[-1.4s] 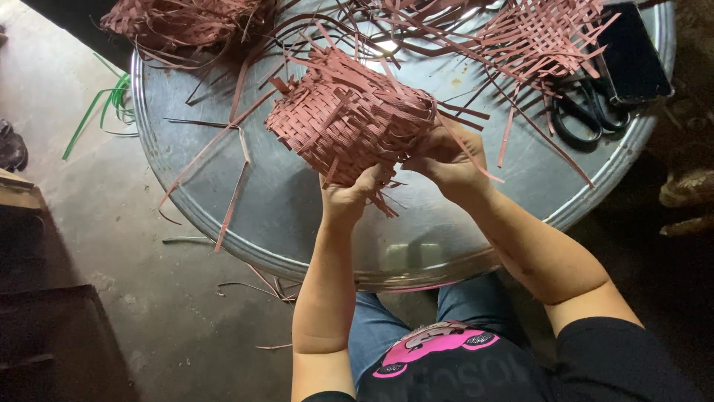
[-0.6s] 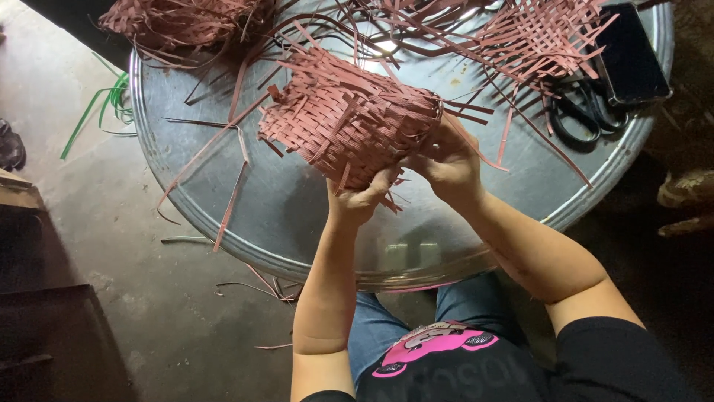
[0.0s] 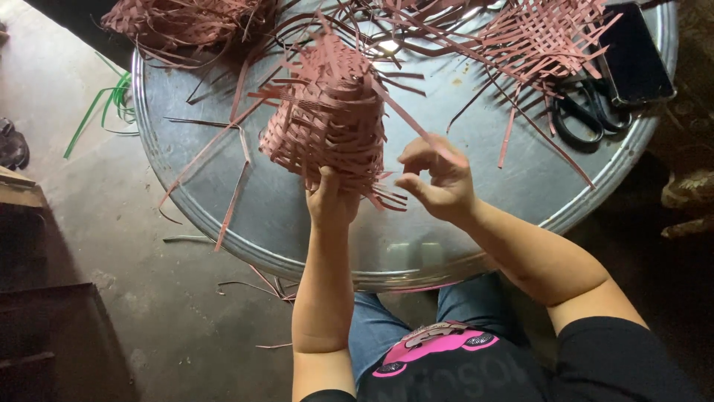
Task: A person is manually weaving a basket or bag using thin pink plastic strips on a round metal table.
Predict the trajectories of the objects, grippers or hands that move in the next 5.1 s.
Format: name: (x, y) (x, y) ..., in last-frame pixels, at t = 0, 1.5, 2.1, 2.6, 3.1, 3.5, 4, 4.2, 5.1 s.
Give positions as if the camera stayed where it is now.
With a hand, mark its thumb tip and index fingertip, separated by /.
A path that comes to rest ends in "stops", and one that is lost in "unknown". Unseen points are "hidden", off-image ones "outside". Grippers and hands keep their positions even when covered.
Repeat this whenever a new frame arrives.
pink woven plastic basket: (329, 121) (351, 131) (342, 128) (339, 126) (339, 132) (340, 137) (344, 137) (342, 135) (334, 129)
left hand: (330, 160)/(328, 127) (358, 166)/(343, 135) (365, 165)/(351, 145) (378, 167)/(374, 152) (375, 170)/(371, 154) (375, 174)/(367, 156) (387, 181)/(382, 159) (384, 177)/(377, 155) (377, 154)/(372, 146)
right hand: (395, 177)/(400, 160) (416, 190)/(412, 188) (415, 171)/(409, 173) (415, 157)/(423, 160) (416, 151)/(420, 150) (411, 155)/(415, 155) (407, 159)/(412, 160) (408, 156)/(409, 156) (404, 154)/(408, 142)

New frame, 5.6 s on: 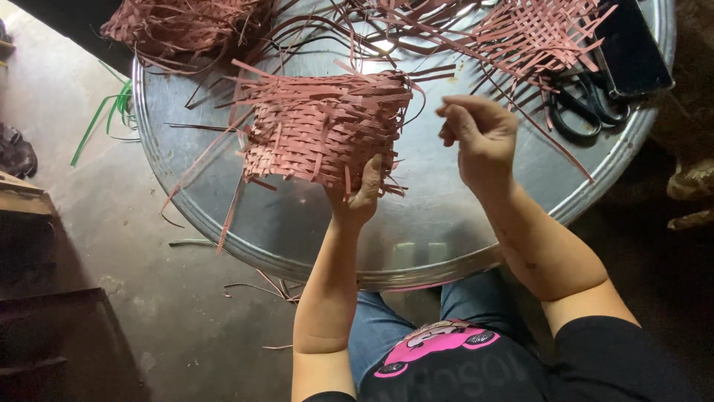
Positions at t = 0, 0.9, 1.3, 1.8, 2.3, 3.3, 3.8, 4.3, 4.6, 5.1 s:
pink woven plastic basket: (324, 130) (339, 136) (334, 135) (314, 145) (311, 162) (303, 152) (308, 133) (339, 123) (338, 123) (339, 111)
left hand: (383, 162)/(388, 153) (408, 168)/(406, 169) (403, 175)/(409, 165) (378, 166)/(382, 154) (388, 162)/(385, 149) (368, 180)/(355, 159) (327, 179)/(297, 150) (303, 159)/(333, 118) (309, 163)/(327, 124) (367, 187)/(363, 156)
right hand: (452, 109)/(446, 104) (421, 123)/(428, 133) (403, 140)/(421, 144) (389, 170)/(394, 166) (398, 156)/(403, 140) (392, 170)/(396, 173) (415, 157)/(416, 159) (387, 191)/(388, 186) (407, 192)/(398, 185) (417, 145)/(409, 137)

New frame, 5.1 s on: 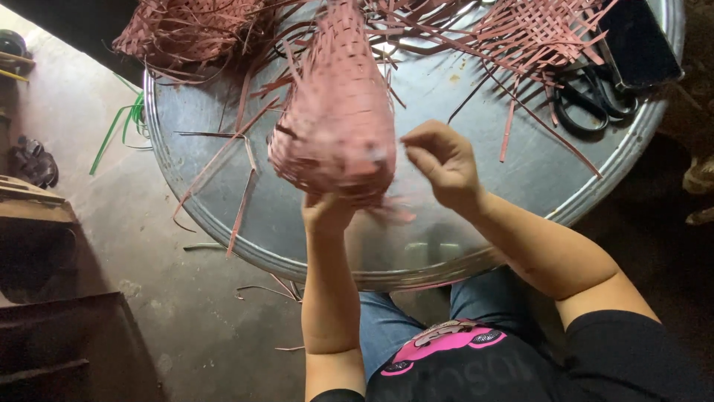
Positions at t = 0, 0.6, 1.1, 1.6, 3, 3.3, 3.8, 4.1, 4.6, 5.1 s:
pink woven plastic basket: (335, 117) (351, 103) (414, 106) (384, 104) (373, 178) (371, 179) (372, 183) stops
left hand: (365, 191)/(361, 161) (387, 179)/(394, 170) (390, 184)/(397, 164) (379, 170)/(365, 171) (368, 168)/(375, 137) (375, 169)/(383, 149) (375, 166)/(388, 155) (370, 171)/(388, 158) (366, 176)/(387, 165) (372, 176)/(382, 161)
right hand: (412, 148)/(404, 141) (435, 135)/(480, 45) (455, 142)/(446, 69) (413, 142)/(432, 108) (406, 149)/(412, 153) (402, 161)/(407, 164) (407, 165)/(410, 168) (408, 171)/(414, 174) (409, 175)/(416, 176) (400, 168)/(406, 170)

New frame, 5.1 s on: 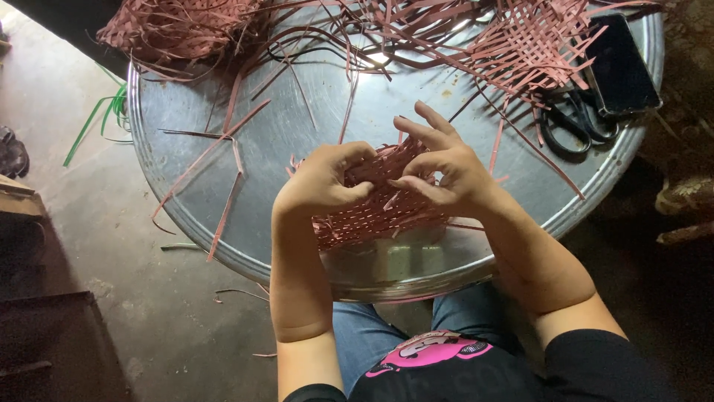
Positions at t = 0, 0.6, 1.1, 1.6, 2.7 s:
left hand: (369, 186)/(381, 171) (374, 190)/(378, 178) (377, 192)/(380, 178) (390, 192)/(376, 171) (372, 181)/(374, 170)
right hand: (398, 179)/(403, 182) (408, 185)/(414, 187) (408, 184)/(416, 188) (418, 160)/(418, 165) (402, 181)/(404, 185)

